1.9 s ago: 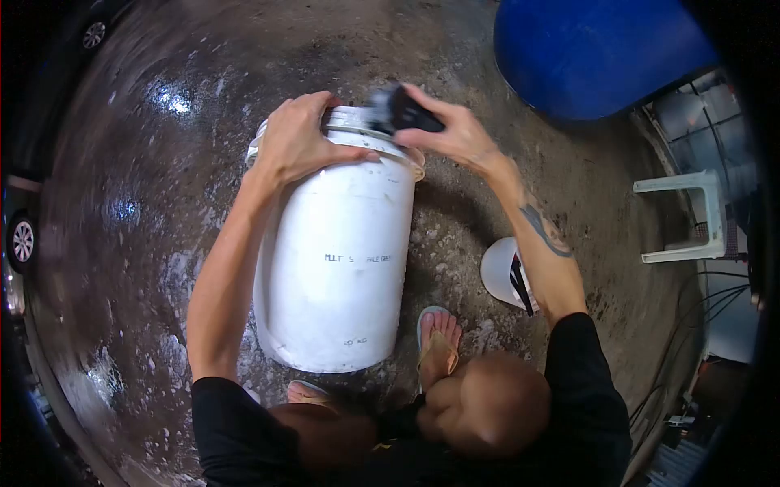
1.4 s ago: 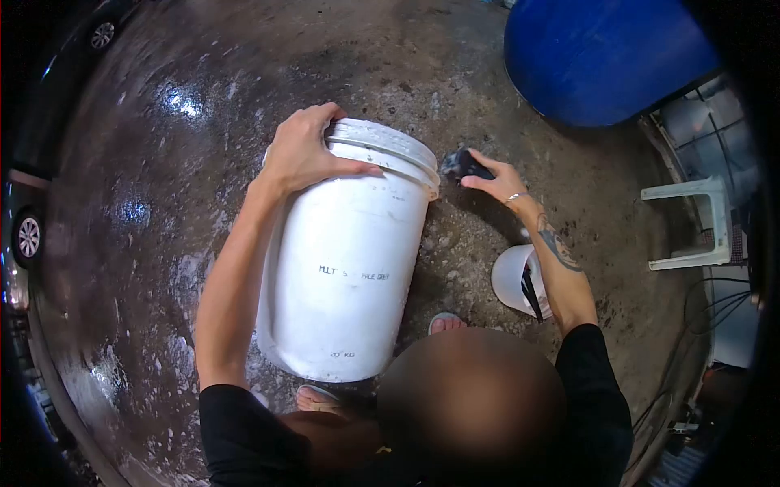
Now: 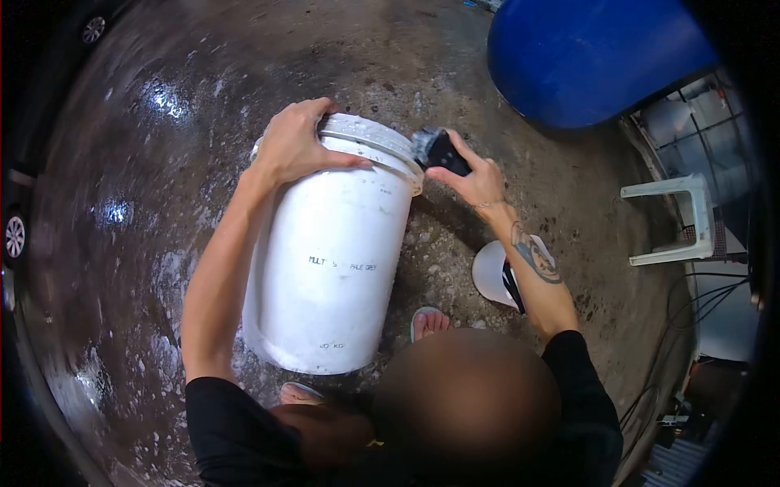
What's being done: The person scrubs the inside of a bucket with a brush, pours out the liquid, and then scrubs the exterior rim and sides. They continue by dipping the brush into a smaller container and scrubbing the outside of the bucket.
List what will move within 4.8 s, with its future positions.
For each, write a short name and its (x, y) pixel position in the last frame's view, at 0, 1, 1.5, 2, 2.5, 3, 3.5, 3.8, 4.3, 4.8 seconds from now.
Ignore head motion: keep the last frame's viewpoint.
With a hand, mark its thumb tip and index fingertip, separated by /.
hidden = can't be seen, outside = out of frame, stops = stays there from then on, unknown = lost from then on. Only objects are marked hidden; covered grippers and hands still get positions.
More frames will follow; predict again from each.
large white plastic bucket: (331, 246) (355, 249) (360, 252) (356, 251) (361, 254) (364, 252) (353, 252) (347, 249) (323, 254) (324, 246)
black scrub brush: (440, 151) (414, 134) (396, 119) (457, 140) (464, 136) (445, 133) (459, 161) (439, 136) (433, 134) (532, 272)
left hand: (364, 161)/(332, 109) (374, 165)/(339, 120) (388, 165)/(352, 116) (376, 163)/(343, 121) (401, 169)/(363, 121) (396, 168)/(353, 126) (356, 165)/(323, 128) (340, 163)/(311, 135) (345, 159)/(291, 122) (275, 145)/(253, 108)
right hand: (428, 172)/(446, 129) (414, 152)/(418, 108) (392, 139)/(408, 98) (444, 163)/(459, 122) (452, 160)/(468, 114) (432, 159)/(447, 108) (450, 176)/(466, 143) (430, 153)/(445, 114) (426, 159)/(437, 108) (543, 289)/(545, 269)

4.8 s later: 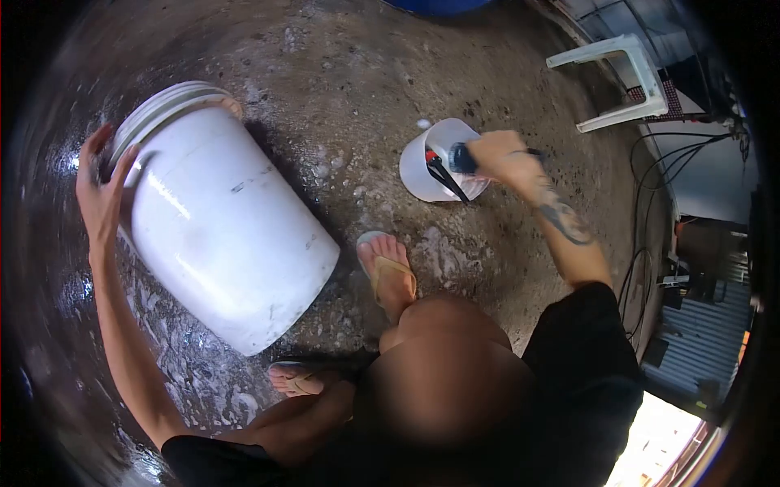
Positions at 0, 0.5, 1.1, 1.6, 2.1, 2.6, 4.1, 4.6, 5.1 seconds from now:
large white plastic bucket: (222, 217) (196, 237) (211, 223) (232, 201) (233, 200) (224, 195) (227, 198) (219, 202) (237, 190)
black scrub brush: (466, 158) (450, 169) (485, 153) (156, 83) (157, 86) (208, 42) (205, 53) (299, 73) (280, 19)
left hand: (134, 147)/(108, 126) (96, 223)/(88, 210) (131, 180)/(109, 158) (172, 126)/(152, 115) (165, 126)/(143, 112) (158, 138)/(145, 122) (164, 133)/(147, 114) (155, 146)/(143, 122) (154, 170)/(139, 151)
right hand: (484, 173)/(479, 151) (456, 183)/(460, 184) (499, 174)/(499, 142) (162, 99)/(162, 56) (159, 103)/(164, 57) (198, 67)/(215, 30) (200, 80)/(210, 34) (296, 92)/(300, 56) (283, 36)/(289, 1)

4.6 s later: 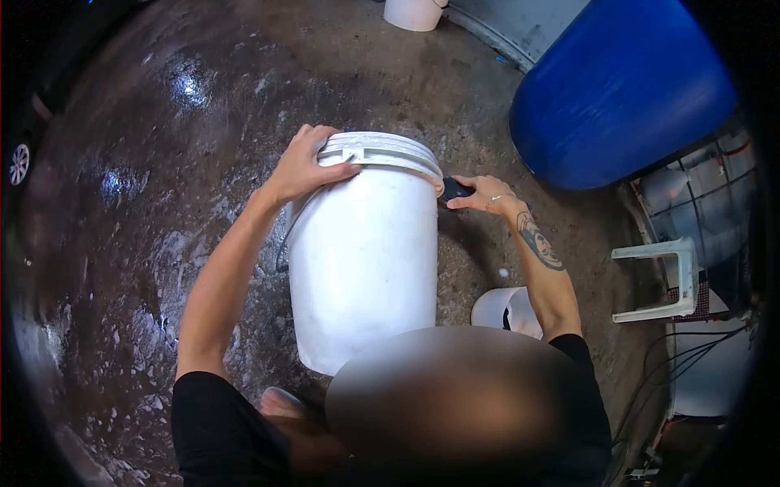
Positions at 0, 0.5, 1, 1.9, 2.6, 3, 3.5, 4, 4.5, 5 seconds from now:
large white plastic bucket: (364, 246) (376, 246) (321, 224) (320, 271) (312, 266) (317, 269) (316, 266) (320, 277) (338, 274) (342, 274)
black scrub brush: (455, 190) (475, 147) (424, 217) (394, 184) (419, 214) (393, 185) (416, 232) (387, 175) (429, 197) (428, 194)
left hand: (353, 169)/(341, 137) (330, 182)/(313, 152) (281, 146)/(254, 107) (356, 207)/(340, 148) (346, 204)/(331, 148) (347, 204)/(334, 145) (340, 201)/(324, 145) (363, 209)/(347, 151) (388, 220)/(384, 127) (389, 215)/(382, 127)
right hand: (449, 205)/(459, 176) (475, 165)/(483, 135) (419, 206)/(411, 227) (390, 204)/(404, 158) (413, 233)/(429, 192) (382, 215)/(401, 167) (409, 241)/(423, 211) (376, 202)/(390, 149) (418, 218)/(432, 176) (419, 215)/(435, 172)

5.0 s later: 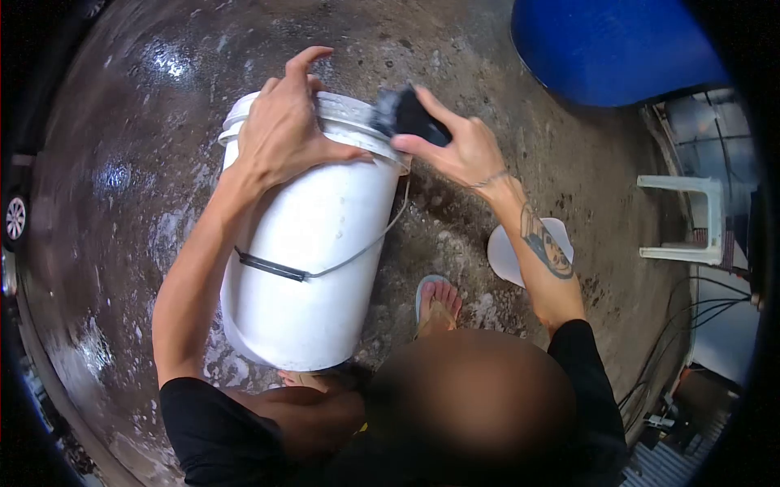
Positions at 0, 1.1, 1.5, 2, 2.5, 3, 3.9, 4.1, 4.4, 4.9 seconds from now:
large white plastic bucket: (311, 234) (326, 237) (322, 236) (325, 237) (295, 226) (308, 232) (313, 236) (318, 236) (331, 240) (352, 245)
black scrub brush: (408, 117) (451, 131) (385, 99) (381, 96) (413, 156) (411, 137) (442, 161) (451, 166) (446, 168) (440, 152)
left hand: (360, 150)/(329, 47) (339, 148)/(304, 92) (337, 150)/(305, 90) (329, 145)/(297, 86) (236, 137)/(229, 96) (290, 144)/(273, 87) (303, 140)/(281, 84) (310, 143)/(286, 87) (351, 145)/(320, 85) (406, 151)/(381, 89)
right hand: (398, 145)/(416, 89) (432, 151)/(450, 98) (380, 133)/(403, 73) (370, 131)/(398, 65) (403, 166)/(422, 133) (396, 164)/(419, 103) (428, 173)/(454, 141) (447, 168)/(464, 148) (448, 157)/(448, 152) (439, 158)/(456, 136)

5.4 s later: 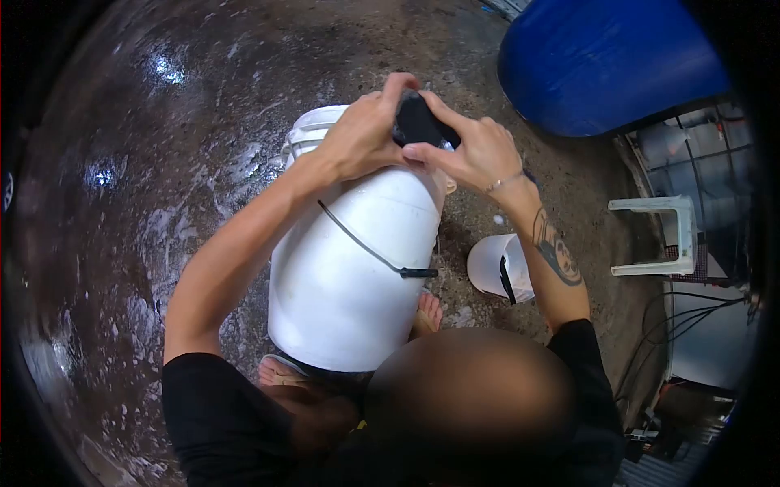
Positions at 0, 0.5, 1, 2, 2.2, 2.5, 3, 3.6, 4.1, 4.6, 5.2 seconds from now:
large white plastic bucket: (353, 243) (359, 238) (343, 231) (340, 228) (349, 226) (350, 227) (348, 229) (339, 221) (329, 213) (325, 198) (333, 189)
black scrub brush: (422, 123) (462, 143) (430, 111) (425, 126) (396, 120) (393, 119) (443, 137) (397, 107) (328, 88) (303, 81) (303, 78)
left hand: (415, 163)/(407, 83) (352, 154)/(335, 115) (363, 147)/(332, 104) (307, 156)/(288, 114) (349, 138)/(324, 101) (353, 139)/(325, 101) (338, 141)/(312, 104) (350, 125)/(310, 94) (277, 155)/(253, 132) (279, 156)/(251, 129) (279, 196)/(245, 141)
right hand: (409, 152)/(428, 98) (452, 169)/(466, 118) (428, 136)/(414, 83) (420, 123)/(437, 107) (384, 120)/(416, 110) (384, 118)/(422, 112) (436, 136)/(459, 126) (391, 112)/(416, 81) (311, 108)/(337, 67) (275, 103)/(311, 67) (288, 85)/(319, 51)

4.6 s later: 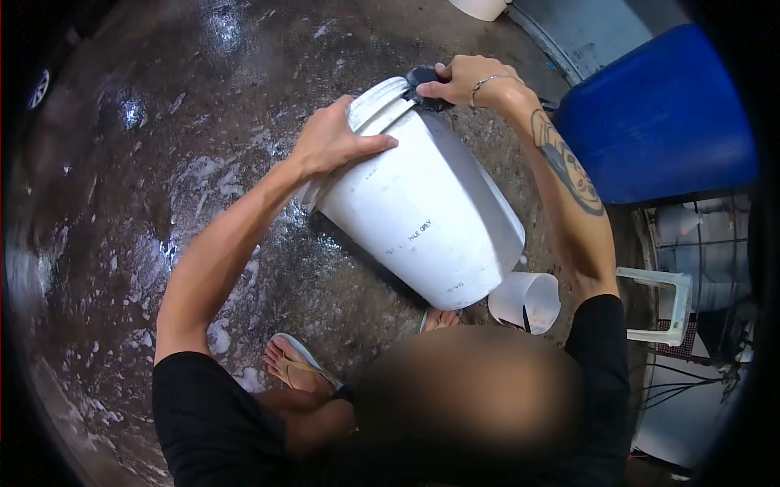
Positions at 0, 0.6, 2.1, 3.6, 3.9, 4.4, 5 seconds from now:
large white plastic bucket: (414, 195) (427, 189) (414, 160) (424, 189) (432, 193) (441, 201) (444, 189)
black scrub brush: (429, 88) (424, 84) (394, 63) (410, 91) (402, 174) (419, 95) (408, 135)
left hand: (390, 144)/(358, 110) (381, 179)/(351, 118) (397, 182)/(359, 143) (378, 244)/(346, 197) (379, 235)/(344, 188) (370, 253)/(336, 210) (383, 195)/(356, 149)
right hand: (406, 96)/(433, 78) (415, 85)/(441, 66) (392, 69)/(410, 49) (410, 101)/(414, 70) (413, 207)/(402, 156) (413, 105)/(427, 87) (412, 157)/(418, 126)

